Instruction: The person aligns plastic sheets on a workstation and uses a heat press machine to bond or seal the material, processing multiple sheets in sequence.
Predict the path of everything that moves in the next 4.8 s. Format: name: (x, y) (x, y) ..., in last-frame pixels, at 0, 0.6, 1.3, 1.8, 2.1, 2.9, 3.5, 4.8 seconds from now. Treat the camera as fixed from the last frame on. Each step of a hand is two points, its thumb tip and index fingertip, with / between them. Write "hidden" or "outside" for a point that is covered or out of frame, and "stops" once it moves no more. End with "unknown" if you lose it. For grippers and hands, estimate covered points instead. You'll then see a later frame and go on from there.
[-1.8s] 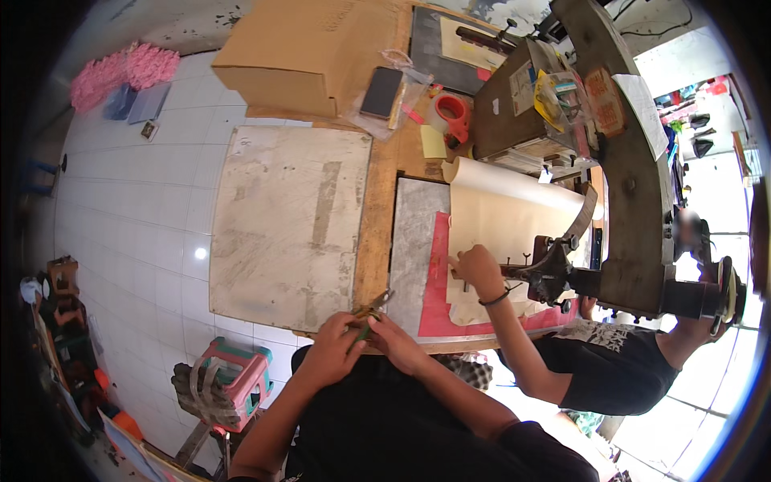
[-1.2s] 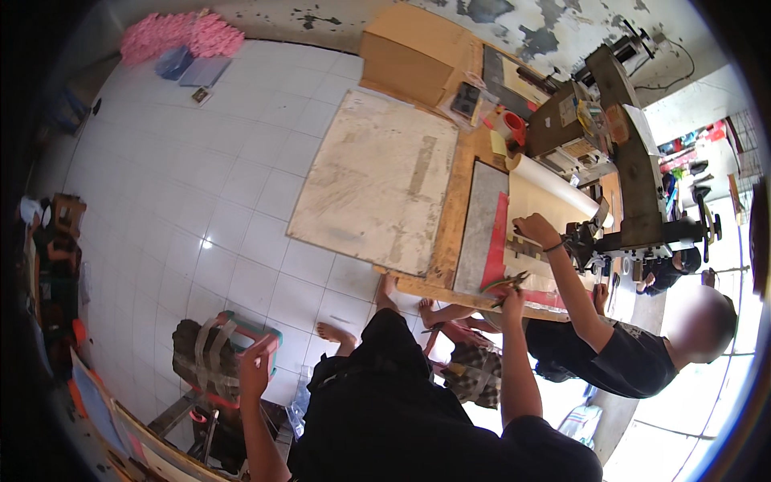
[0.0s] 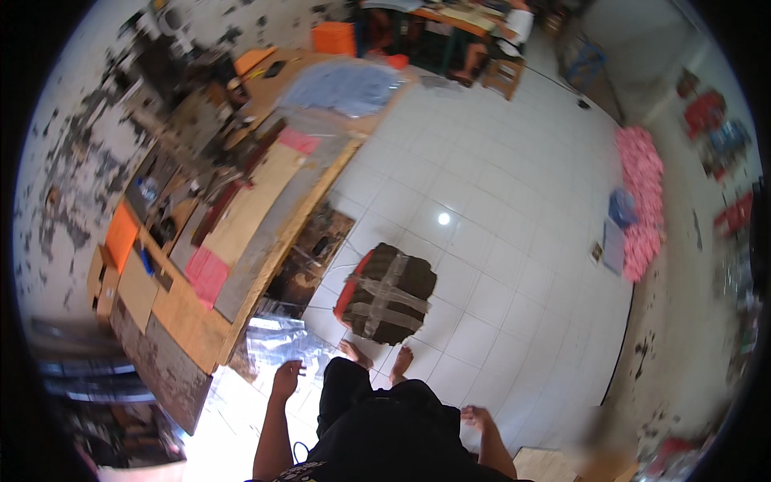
clear plastic sheet: hidden hidden hidden (351, 100) (353, 80) (339, 206) (342, 197) (305, 190)
left hand: (297, 363)/(301, 364) (266, 327)/(248, 318) (245, 324)/(242, 329) (234, 330)/(231, 334) (240, 324)/(234, 328) (315, 195)/(303, 202) (312, 203)/(285, 193) (295, 244)/(289, 234)
right hand: (468, 406)/(462, 409) (367, 300)/(372, 298) (363, 120)/(361, 109) (363, 103)/(361, 97) (364, 60)/(366, 61) (369, 204)/(339, 169) (356, 162)/(351, 160) (326, 109)/(316, 108)

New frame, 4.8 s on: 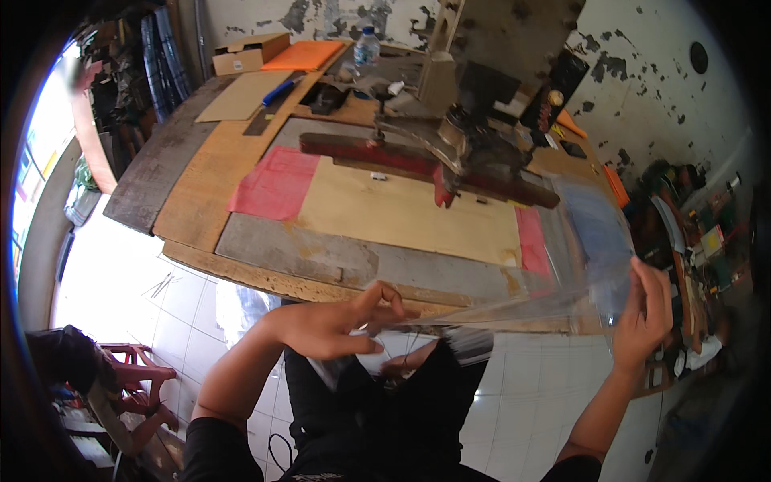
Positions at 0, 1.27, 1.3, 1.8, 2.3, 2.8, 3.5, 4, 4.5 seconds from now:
clear plastic sheet: (494, 321) (491, 377) (491, 383) (481, 369) (459, 368) (422, 373) (424, 382) (449, 382) (447, 390)
left hand: (381, 342)/(395, 314) (401, 362)/(372, 359) (401, 365)/(377, 359) (412, 425)/(394, 334) (373, 379)/(383, 349) (347, 370)/(356, 368) (418, 338)/(421, 377) (426, 381)/(438, 374) (448, 379)/(455, 364)
right hand: (633, 274)/(635, 258) (626, 377)/(625, 372) (627, 378)/(624, 373) (603, 348)/(585, 344) (576, 392)/(570, 382) (566, 403)/(564, 402) (453, 392)/(469, 374) (515, 374)/(511, 376) (477, 394)/(491, 350)

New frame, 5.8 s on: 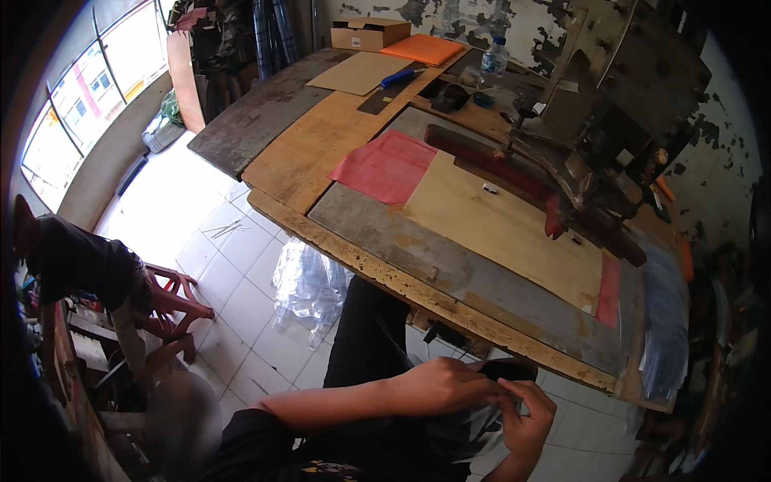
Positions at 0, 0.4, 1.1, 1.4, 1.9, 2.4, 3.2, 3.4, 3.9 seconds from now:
clear plastic sheet: (464, 416) (468, 415) (472, 418) (463, 407) (464, 420) (459, 428) (456, 433) (453, 429) hidden
left hand: (487, 402)/(486, 388) (491, 402)/(500, 388) (488, 402)/(497, 390) (482, 259)/(505, 231) (493, 188)/(499, 174) (500, 190)/(507, 173) (489, 173)/(487, 170) stops
right hand: (496, 395)/(501, 382) (502, 397)/(511, 385) (504, 398)/(510, 385) (510, 393)/(516, 383) (506, 405)/(511, 398) (500, 409)/(505, 400) (494, 413)/(502, 405) (493, 413)/(500, 404) unknown

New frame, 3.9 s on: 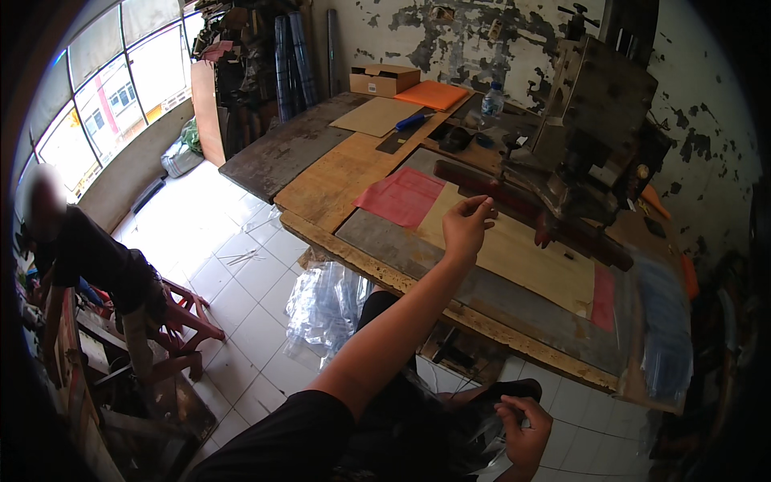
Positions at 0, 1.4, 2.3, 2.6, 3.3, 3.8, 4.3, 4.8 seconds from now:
clear plastic sheet: hidden (476, 370) (495, 372) stops
left hand: (490, 199)/(487, 198) (503, 238)/(498, 233) (487, 176)/(488, 184) (483, 188)/(483, 196) (480, 191)/(475, 195) (481, 187)/(476, 188) (481, 187)/(477, 191) (480, 182)/(475, 184)

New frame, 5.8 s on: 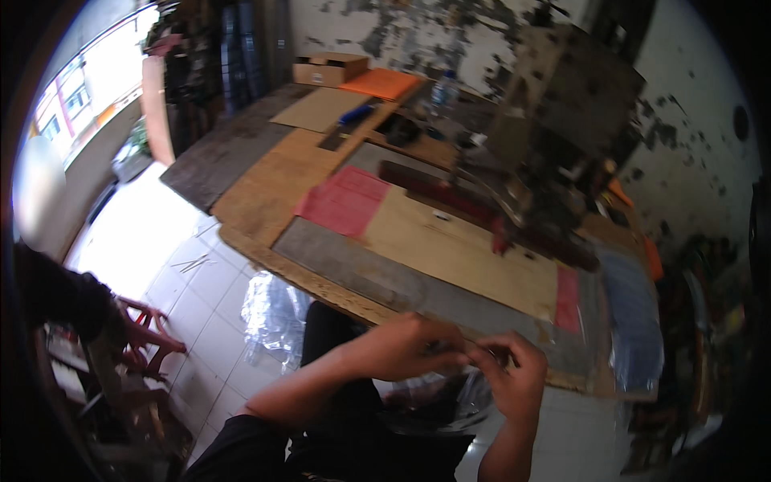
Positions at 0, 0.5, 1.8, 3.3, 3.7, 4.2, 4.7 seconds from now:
clear plastic sheet: (440, 392) (456, 405) (457, 408) (468, 380) (468, 382) (462, 372) (461, 357)
left hand: (460, 361)/(458, 353) (465, 375)/(463, 360) (456, 377)/(451, 355) (416, 305)/(425, 282) (417, 305)/(424, 282) (412, 296)/(419, 273) (408, 290)/(411, 269)
right hand: (471, 353)/(482, 345) (482, 366)/(488, 355) (534, 357)/(529, 354) (570, 331)/(561, 333) (572, 330)/(561, 333) (567, 325)/(558, 330) (563, 323)/(555, 327)

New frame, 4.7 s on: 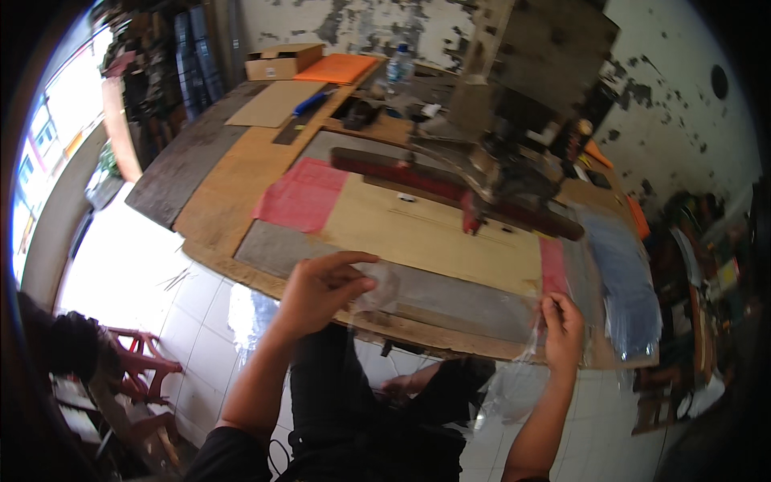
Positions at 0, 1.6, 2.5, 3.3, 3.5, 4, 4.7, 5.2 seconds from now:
clear plastic sheet: (440, 347) (446, 301) (449, 294) (446, 301) (444, 298) (445, 305) (449, 304) (443, 310)
left hand: (371, 283)/(372, 259) (380, 239)/(389, 230) (381, 246)/(393, 229) (397, 260)/(391, 230) (395, 259)/(391, 229) stops
right hand: (548, 297)/(540, 302) (523, 283)/(516, 259) (525, 275)/(519, 256) (531, 287)/(529, 279) (528, 276)/(527, 274) (526, 278)/(518, 256) (520, 273)/(513, 250) (522, 279)/(518, 255)

